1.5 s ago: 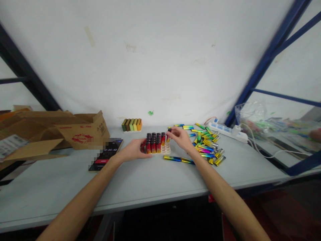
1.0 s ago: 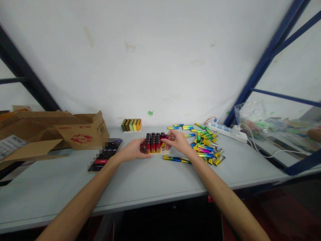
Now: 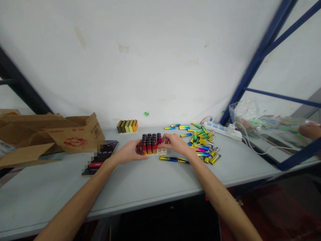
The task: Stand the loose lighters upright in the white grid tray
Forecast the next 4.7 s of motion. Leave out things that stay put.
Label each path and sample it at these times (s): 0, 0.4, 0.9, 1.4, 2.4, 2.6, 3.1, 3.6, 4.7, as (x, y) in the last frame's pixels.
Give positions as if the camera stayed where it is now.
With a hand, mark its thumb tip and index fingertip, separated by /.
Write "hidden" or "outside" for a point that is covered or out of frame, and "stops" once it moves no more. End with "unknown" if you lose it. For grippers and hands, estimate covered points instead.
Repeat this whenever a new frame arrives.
pink and gold lighter: (200, 149) (200, 149) (197, 141) (178, 119) (171, 136) (171, 136) (173, 136) hidden (160, 145)
right hand: (159, 146)/(163, 143) (195, 145)/(195, 146) (197, 140)/(198, 140) (177, 116)/(177, 119) (170, 128)/(172, 139) (170, 127)/(172, 139) (167, 130)/(172, 139) unknown

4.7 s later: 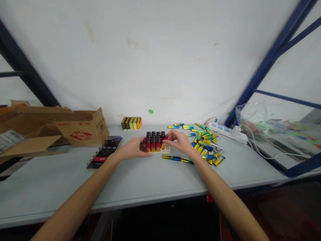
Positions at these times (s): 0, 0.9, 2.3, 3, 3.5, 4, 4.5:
blue and gold lighter: (172, 157) (172, 157) (177, 135) (181, 135) (180, 134) (172, 138) (165, 144)
right hand: (163, 142)/(167, 139) (162, 147)/(167, 144) (175, 129)/(174, 128) (177, 126)/(181, 136) (173, 130)/(177, 138) (169, 133)/(170, 134) (165, 144)/(166, 140)

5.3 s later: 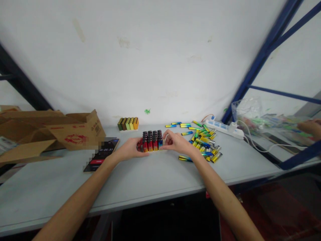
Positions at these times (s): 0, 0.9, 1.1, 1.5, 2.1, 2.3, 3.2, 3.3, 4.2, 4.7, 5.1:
blue and gold lighter: (186, 159) (180, 153) (174, 139) (169, 127) (177, 129) (178, 130) (167, 133) (166, 135) (163, 136) stops
right hand: (161, 147)/(164, 141) (181, 157)/(182, 153) (175, 141)/(175, 140) (167, 126)/(169, 126) (171, 125)/(174, 132) (172, 126)/(177, 135) (165, 134)/(165, 130) (165, 134)/(165, 130) (181, 140)/(179, 138) (188, 149)/(186, 141) (179, 148)/(182, 141)

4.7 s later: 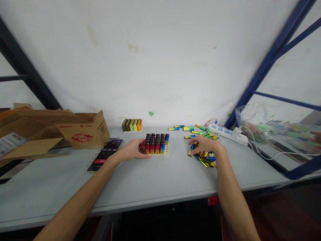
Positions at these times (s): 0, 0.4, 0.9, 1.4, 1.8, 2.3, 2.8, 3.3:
blue and gold lighter: (192, 149) (188, 144) (180, 144) (178, 139) (182, 134) (183, 133) (181, 132) (171, 140)
right hand: (191, 153)/(189, 145) (181, 151)/(185, 144) (182, 146)/(184, 143) (177, 138)/(178, 136) (182, 127)/(177, 127) (177, 130)/(182, 139) (175, 131)/(175, 135) (169, 138)/(171, 135)

